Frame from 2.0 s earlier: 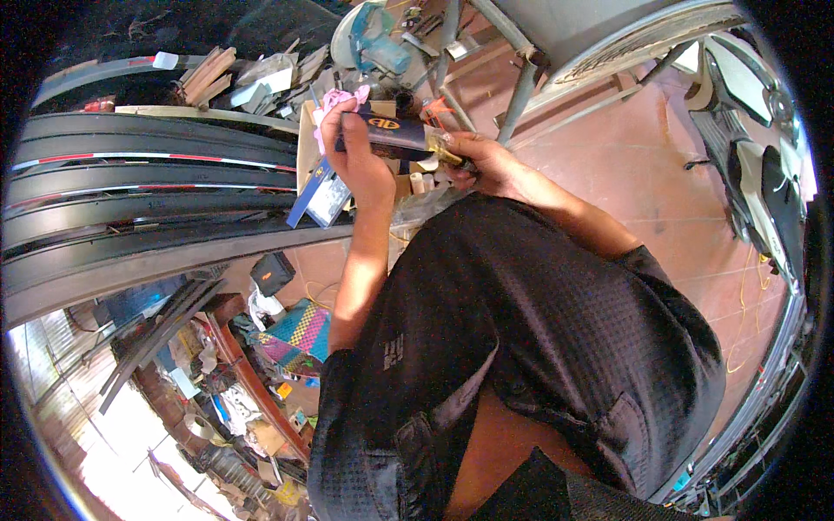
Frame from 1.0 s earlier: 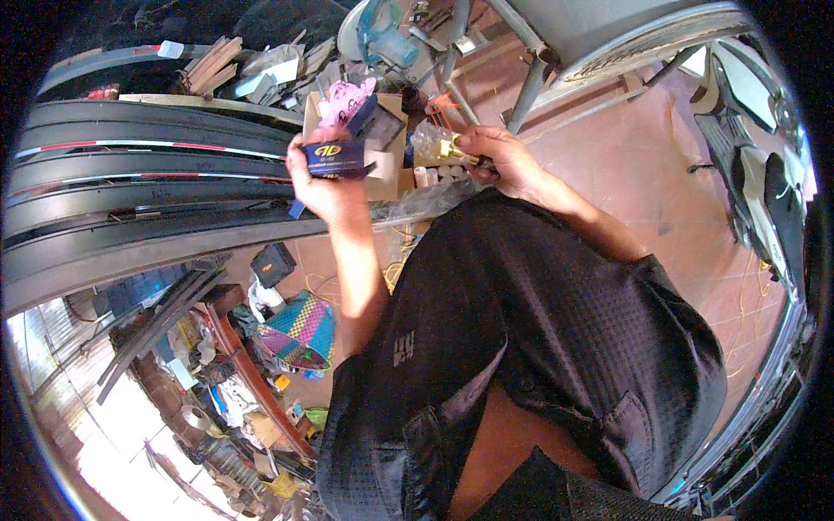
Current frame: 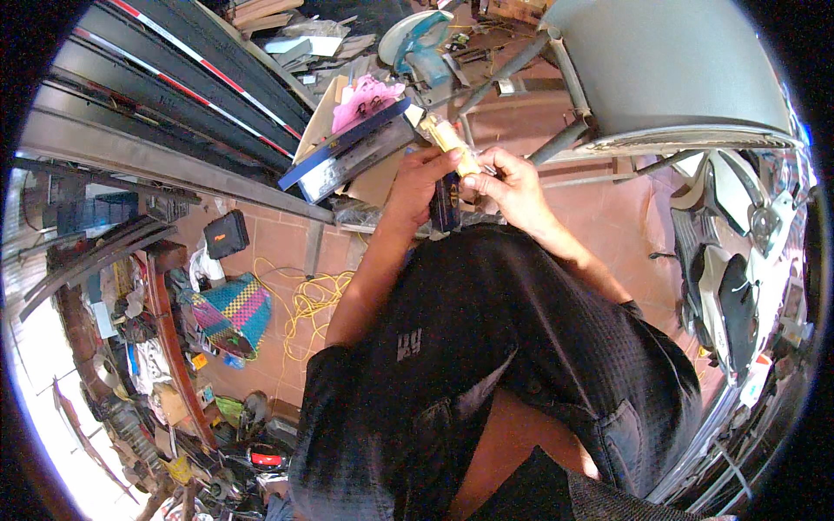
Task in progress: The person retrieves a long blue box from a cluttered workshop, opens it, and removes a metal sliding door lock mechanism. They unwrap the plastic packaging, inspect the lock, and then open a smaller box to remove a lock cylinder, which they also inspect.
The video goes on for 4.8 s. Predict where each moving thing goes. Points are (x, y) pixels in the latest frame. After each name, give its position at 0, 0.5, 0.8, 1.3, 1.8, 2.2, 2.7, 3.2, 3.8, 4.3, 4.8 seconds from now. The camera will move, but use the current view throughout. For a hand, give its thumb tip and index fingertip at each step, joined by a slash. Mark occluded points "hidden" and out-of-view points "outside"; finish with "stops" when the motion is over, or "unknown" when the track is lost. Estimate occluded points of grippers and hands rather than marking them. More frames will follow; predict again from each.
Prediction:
small dark blue box: (446, 202) (447, 192) (445, 184) (441, 202) (437, 214) (442, 214) (445, 233) (448, 231) (391, 194) (387, 189) (411, 191)
brass lock cylinder in plastic wrap: (443, 137) (436, 131) (429, 130) (446, 140) (450, 148) (449, 157) (447, 187) (434, 182) (423, 196) (420, 206) (433, 199)
left hand: (454, 150)/(461, 149) (446, 136)/(459, 148) (431, 126)/(454, 135) (466, 151)/(466, 155) (464, 162)/(466, 167) (462, 165)/(469, 172) (453, 184)/(462, 198) (438, 182)/(453, 192) (345, 181)/(377, 177) (339, 179)/(370, 169) (371, 175)/(396, 169)
right hand: (467, 179)/(467, 162) (464, 162)/(469, 157) (490, 151)/(486, 130) (478, 162)/(473, 148) (477, 164)/(483, 164) (473, 176)/(479, 178) (468, 189)/(475, 191) (449, 166)/(442, 189) (439, 187)/(436, 200) (431, 208)/(433, 206) (436, 193)/(441, 206)

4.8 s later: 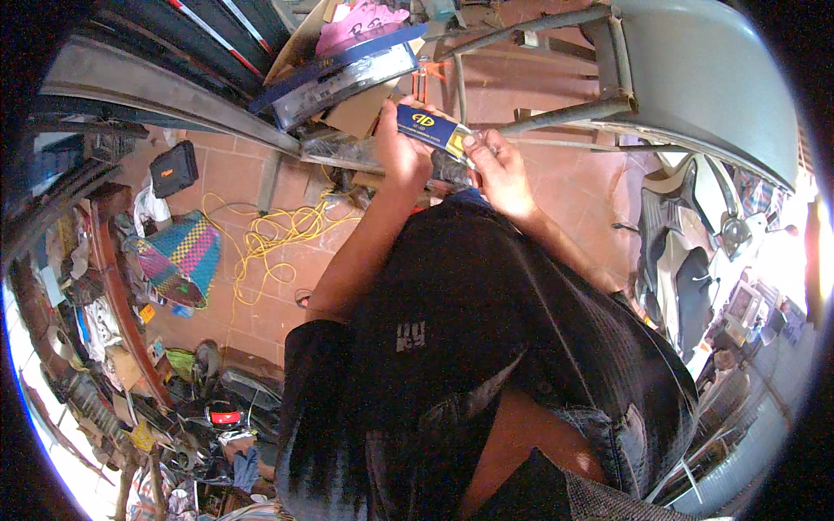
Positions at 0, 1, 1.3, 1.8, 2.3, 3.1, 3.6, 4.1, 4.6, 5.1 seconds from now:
small dark blue box: (426, 128) (465, 152) (475, 158) (471, 145) (464, 148) (459, 147) (411, 116) (298, 84) stops
left hand: (381, 103)/(410, 100) (449, 142)/(459, 139) (476, 161)/(480, 121) (475, 161)/(472, 117) (473, 159)/(466, 120) (402, 142)/(408, 147) (285, 67)/(281, 57) (268, 77)/(260, 68) (291, 96)/(286, 85) (289, 90)/(286, 82)
right hand: (469, 137)/(467, 152) (493, 136)/(488, 126) (494, 131)/(490, 107) (493, 126)/(478, 117) (484, 144)/(475, 125) (483, 133)/(482, 130) (431, 103)/(432, 102) (309, 79)/(316, 75) (310, 92)/(318, 80) (311, 89)/(315, 84)

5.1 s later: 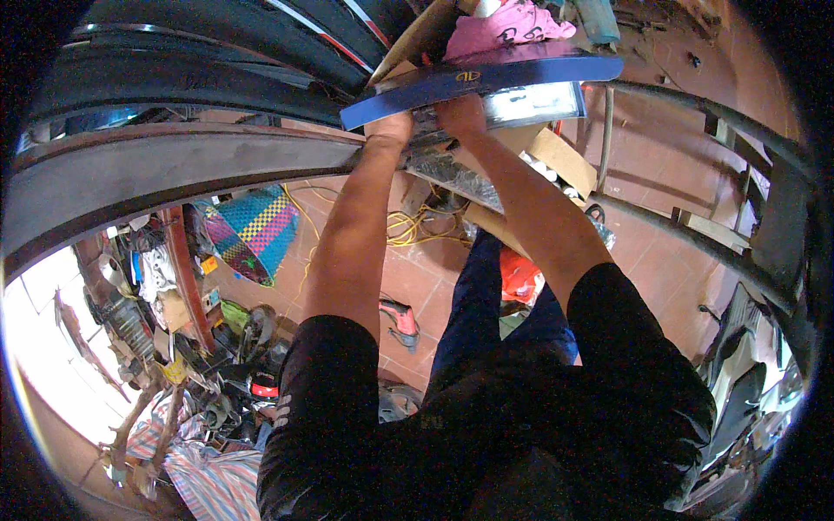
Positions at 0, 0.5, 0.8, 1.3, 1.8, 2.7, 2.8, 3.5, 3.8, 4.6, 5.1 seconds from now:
small dark blue box: (421, 98) (422, 99) (418, 99) (412, 100) (406, 100) (396, 98) (397, 97) (400, 87) hidden hidden hidden
left hand: (404, 96)/(401, 84) (405, 104)/(404, 85) (406, 111)/(400, 98) (401, 110)/(398, 100) (419, 114)/(400, 98) (387, 113)/(378, 93) (388, 113)/(379, 93) (403, 97)/(367, 88) (410, 102)/(392, 92) (427, 96)/(416, 88) (388, 126)/(404, 120)
right hand: (434, 99)/(439, 92) (439, 90)/(436, 89) (428, 106)/(434, 90) (426, 97)/(429, 92) (418, 98)/(422, 94) (411, 113)/(417, 89) (411, 114)/(418, 88) (433, 80)/(433, 75) (434, 78)/(436, 74) (486, 224)/(488, 240) (584, 238)/(581, 244)

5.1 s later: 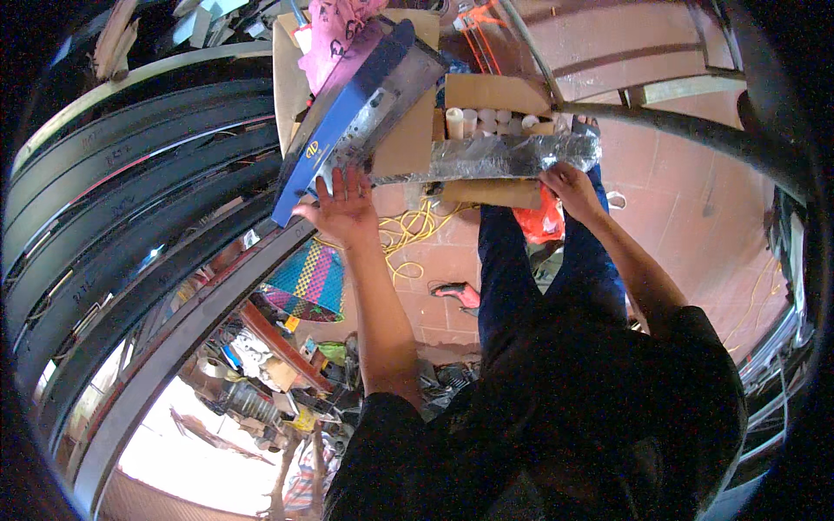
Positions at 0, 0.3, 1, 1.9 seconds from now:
left hand: (300, 200)/(319, 176) (299, 202)/(312, 196) (299, 191)/(300, 187) (348, 189)/(365, 195)
right hand: (545, 173)/(548, 179) (440, 58)/(439, 48) outside (438, 26)/(471, 17)

